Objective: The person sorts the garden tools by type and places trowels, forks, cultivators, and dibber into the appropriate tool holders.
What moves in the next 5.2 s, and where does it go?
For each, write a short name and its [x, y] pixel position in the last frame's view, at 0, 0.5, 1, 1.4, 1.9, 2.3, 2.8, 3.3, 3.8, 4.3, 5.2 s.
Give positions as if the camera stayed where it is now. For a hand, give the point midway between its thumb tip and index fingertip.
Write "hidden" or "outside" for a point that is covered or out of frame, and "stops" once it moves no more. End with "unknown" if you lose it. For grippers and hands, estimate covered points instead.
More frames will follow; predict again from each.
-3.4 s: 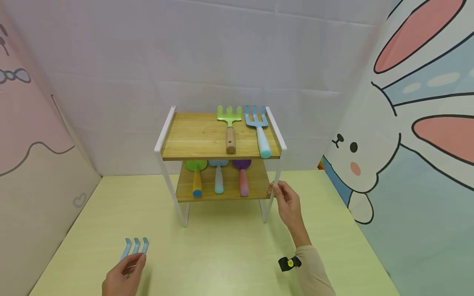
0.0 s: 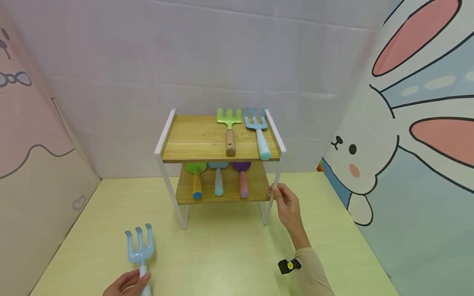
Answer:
light blue garden fork: hidden [148, 257] [154, 250] [158, 242] [165, 232] [169, 221] [173, 208] [179, 186] [181, 172] [183, 159] [190, 147]

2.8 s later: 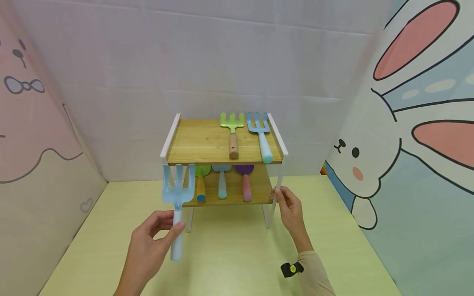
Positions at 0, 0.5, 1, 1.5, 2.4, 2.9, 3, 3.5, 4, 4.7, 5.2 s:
light blue garden fork: [178, 210] [184, 188] [185, 175] [187, 162] [194, 151] [197, 145] [198, 145] [200, 140] [201, 137] stops
left hand: [181, 219] [186, 198] [187, 183] [187, 171] [194, 154] [197, 148] [197, 147] [199, 142] [200, 138] stops

